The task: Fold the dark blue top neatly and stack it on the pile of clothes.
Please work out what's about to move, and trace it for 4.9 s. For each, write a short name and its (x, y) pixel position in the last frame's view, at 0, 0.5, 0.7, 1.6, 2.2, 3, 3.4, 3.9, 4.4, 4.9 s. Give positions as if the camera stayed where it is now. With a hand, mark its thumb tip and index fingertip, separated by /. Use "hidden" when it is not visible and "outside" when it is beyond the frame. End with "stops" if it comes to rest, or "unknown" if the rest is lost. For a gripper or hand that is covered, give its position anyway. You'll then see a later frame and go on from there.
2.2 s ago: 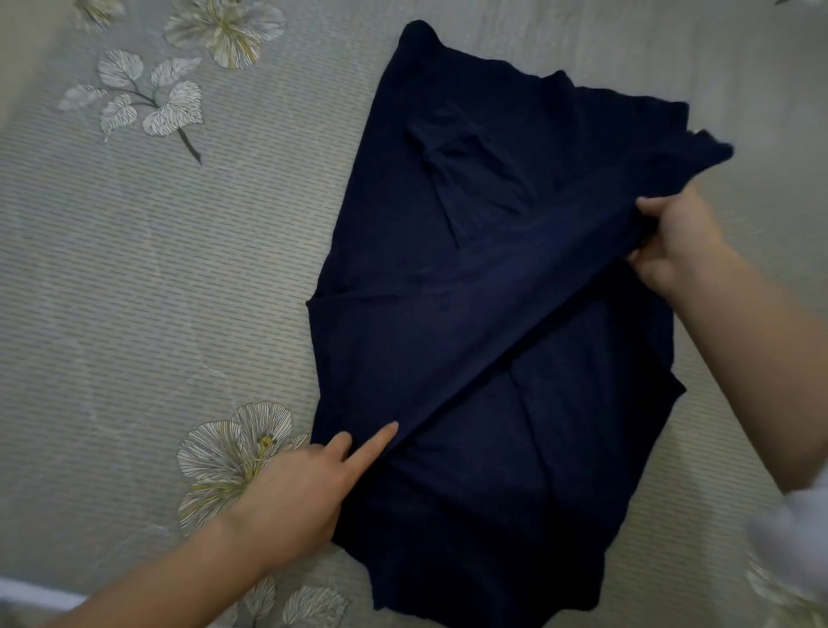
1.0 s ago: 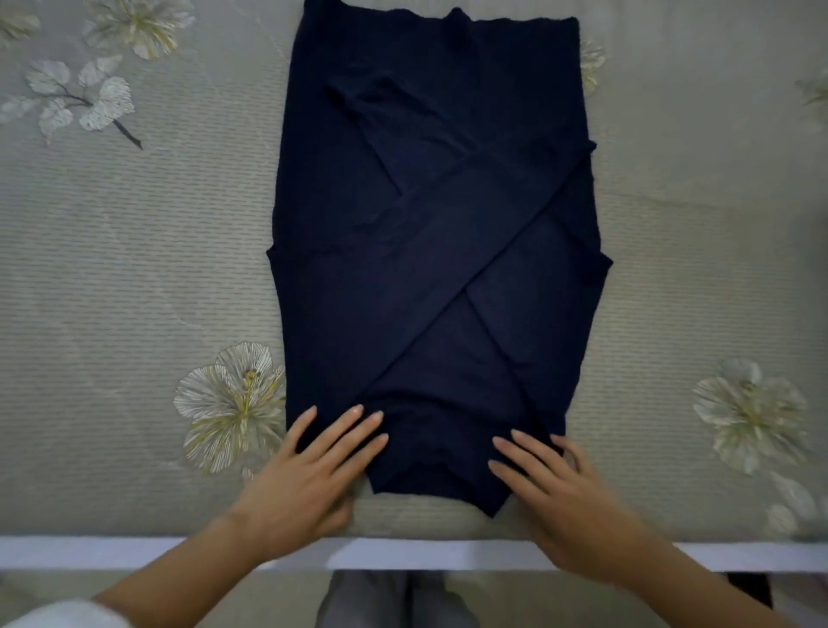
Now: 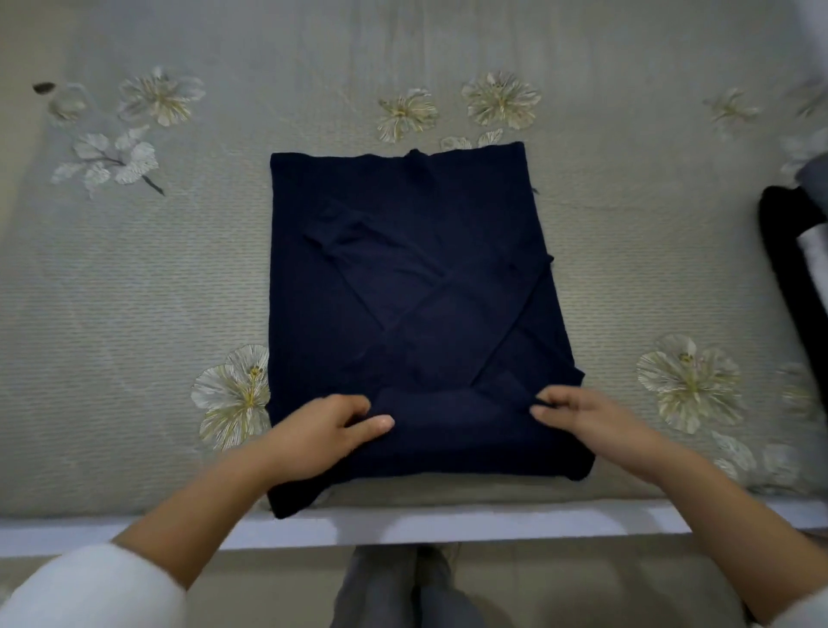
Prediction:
dark blue long-sleeved top: (420, 330) (415, 267) (412, 252) (403, 254) (404, 251) (357, 242) (331, 232) (328, 255) (318, 258) (327, 266)
left hand: (396, 423)/(366, 438) (334, 231)/(327, 244) (327, 182)/(315, 193) (384, 252)/(370, 221) (425, 307)/(399, 279) (357, 276)/(363, 273) (269, 288)/(287, 287) (295, 313)/(283, 289) (273, 332)/(259, 328) (274, 324)/(275, 314)
right hand: (528, 411)/(530, 425) (487, 210)/(478, 216) (474, 161)/(468, 168) (428, 235)/(430, 206) (518, 267)/(561, 256) (396, 209)/(401, 198) (287, 261)/(305, 238) (309, 168)/(341, 140) (297, 174)/(284, 146) (333, 190)/(353, 181)

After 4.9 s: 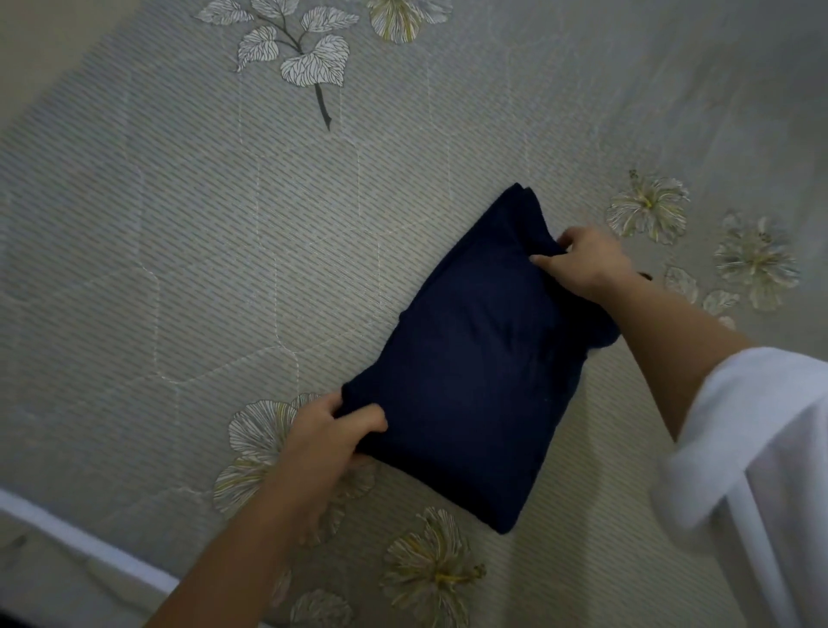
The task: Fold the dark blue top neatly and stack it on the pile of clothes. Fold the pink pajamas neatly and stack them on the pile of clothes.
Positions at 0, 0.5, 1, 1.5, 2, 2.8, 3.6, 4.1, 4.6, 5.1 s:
dark blue long-sleeved top: (476, 363) (429, 381) (515, 477) hidden hidden outside outside outside outside hidden
left hand: (385, 421)/(393, 406) (303, 341)/(250, 336) (376, 425)/(361, 373) unknown
right hand: (527, 257)/(551, 255) (541, 340)/(563, 340) (649, 466)/(661, 440) unknown

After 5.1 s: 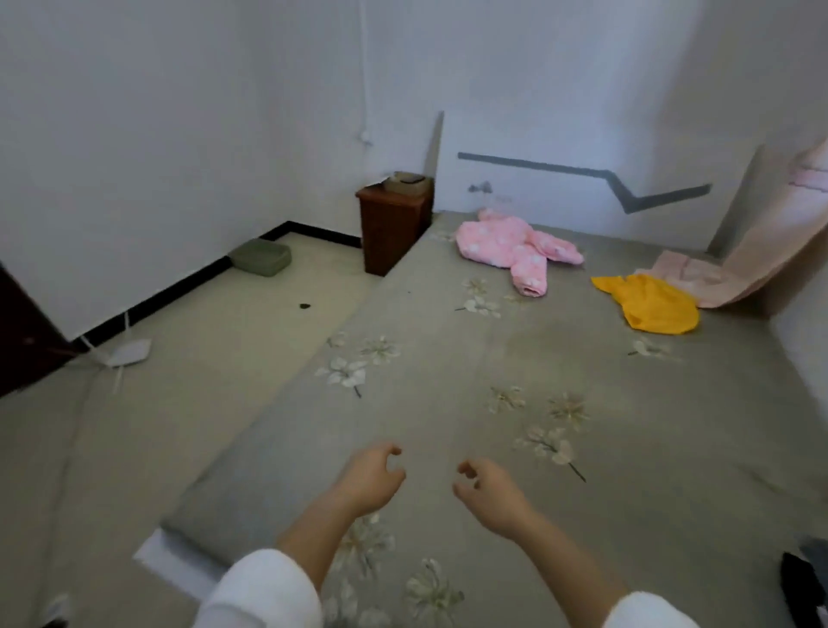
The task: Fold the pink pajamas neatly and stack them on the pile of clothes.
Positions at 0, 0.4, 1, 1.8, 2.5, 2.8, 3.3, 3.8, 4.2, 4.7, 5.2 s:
pink patterned hooded pajama top: (502, 242) (502, 242) (502, 242) (502, 242) (502, 242) (502, 242) (502, 242) (502, 242) (488, 247) (449, 241) (444, 256)
left hand: (401, 465)/(398, 446) (195, 456)/(195, 439) outside (124, 247)/(135, 243) (275, 210)/(288, 209) (338, 201)/(350, 201) (406, 203)/(414, 204) (456, 222)/(465, 219) (471, 232)/(484, 226) (440, 228)/(438, 227) (461, 232)/(465, 238)
right hand: (454, 480)/(459, 468) (260, 458)/(273, 440) (60, 364)/(88, 349) (162, 260)/(185, 256) (291, 231)/(311, 233) (353, 220)/(371, 224) (414, 214)/(428, 219) (452, 237)/(461, 245) (479, 244)/(491, 254) (440, 245)/(436, 252) (469, 261)/(486, 265)

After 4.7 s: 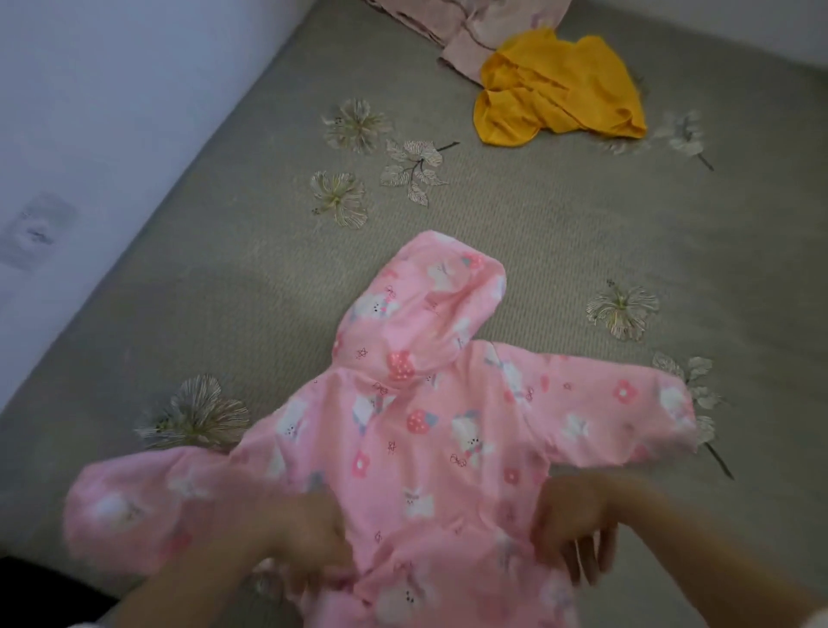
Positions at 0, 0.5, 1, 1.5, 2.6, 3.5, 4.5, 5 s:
pink patterned hooded pajama top: (420, 499) (431, 507) (544, 543) (803, 193) (563, 476) (538, 455) (530, 462) (536, 466)
left hand: (350, 556)/(331, 569) (358, 444)/(356, 420) (432, 410)/(401, 405) (628, 134)/(574, 152) (619, 541)/(605, 463) (579, 507)/(559, 447) (406, 486)/(386, 442) (323, 464)/(301, 465)
right hand: (542, 553)/(544, 558) (492, 413)/(495, 358) (709, 455)/(746, 449) outside (601, 517)/(606, 531) (827, 530)/outside (525, 463)/(566, 413) (520, 463)/(559, 412)

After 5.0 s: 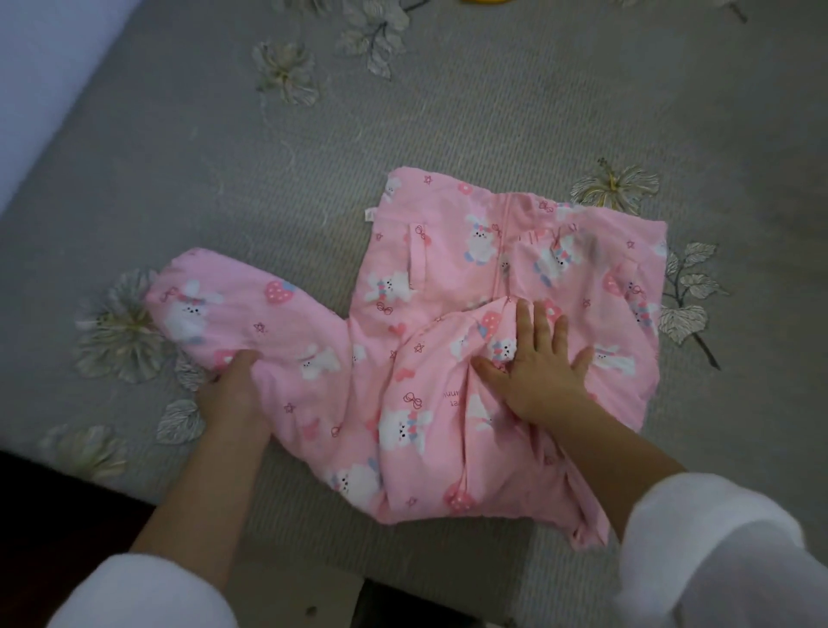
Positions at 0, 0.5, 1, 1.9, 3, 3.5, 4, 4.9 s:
pink patterned hooded pajama top: (498, 356) (498, 355) (496, 357) (500, 344) (529, 409) (517, 396) (511, 396) (757, 617)
left hand: (260, 349)/(243, 354) (457, 337)/(457, 277) (517, 343)/(514, 287) (440, 498)/(462, 408) (513, 427)/(517, 364) (502, 383)/(495, 322) (460, 346)/(444, 294) (598, 441)/(535, 291)
right hand: (478, 351)/(525, 299) (478, 352)/(524, 299) (545, 334)/(568, 290) (520, 504)/(509, 414) (627, 330)/(617, 313) (570, 380)/(575, 336) (601, 374)/(622, 341) outside

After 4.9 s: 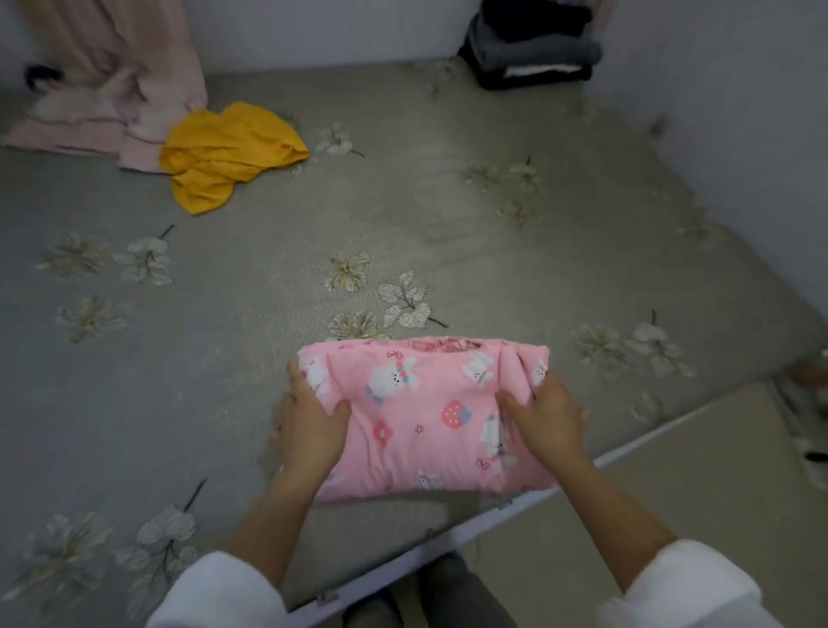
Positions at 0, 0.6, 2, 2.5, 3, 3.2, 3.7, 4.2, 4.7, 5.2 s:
pink patterned hooded pajama top: (424, 417) (826, 429) outside outside outside outside outside outside outside outside
left hand: (346, 399)/(288, 362) (755, 353)/(695, 285) outside outside outside outside outside outside outside outside
right hand: (502, 391)/(532, 385) outside outside outside outside outside outside outside outside outside

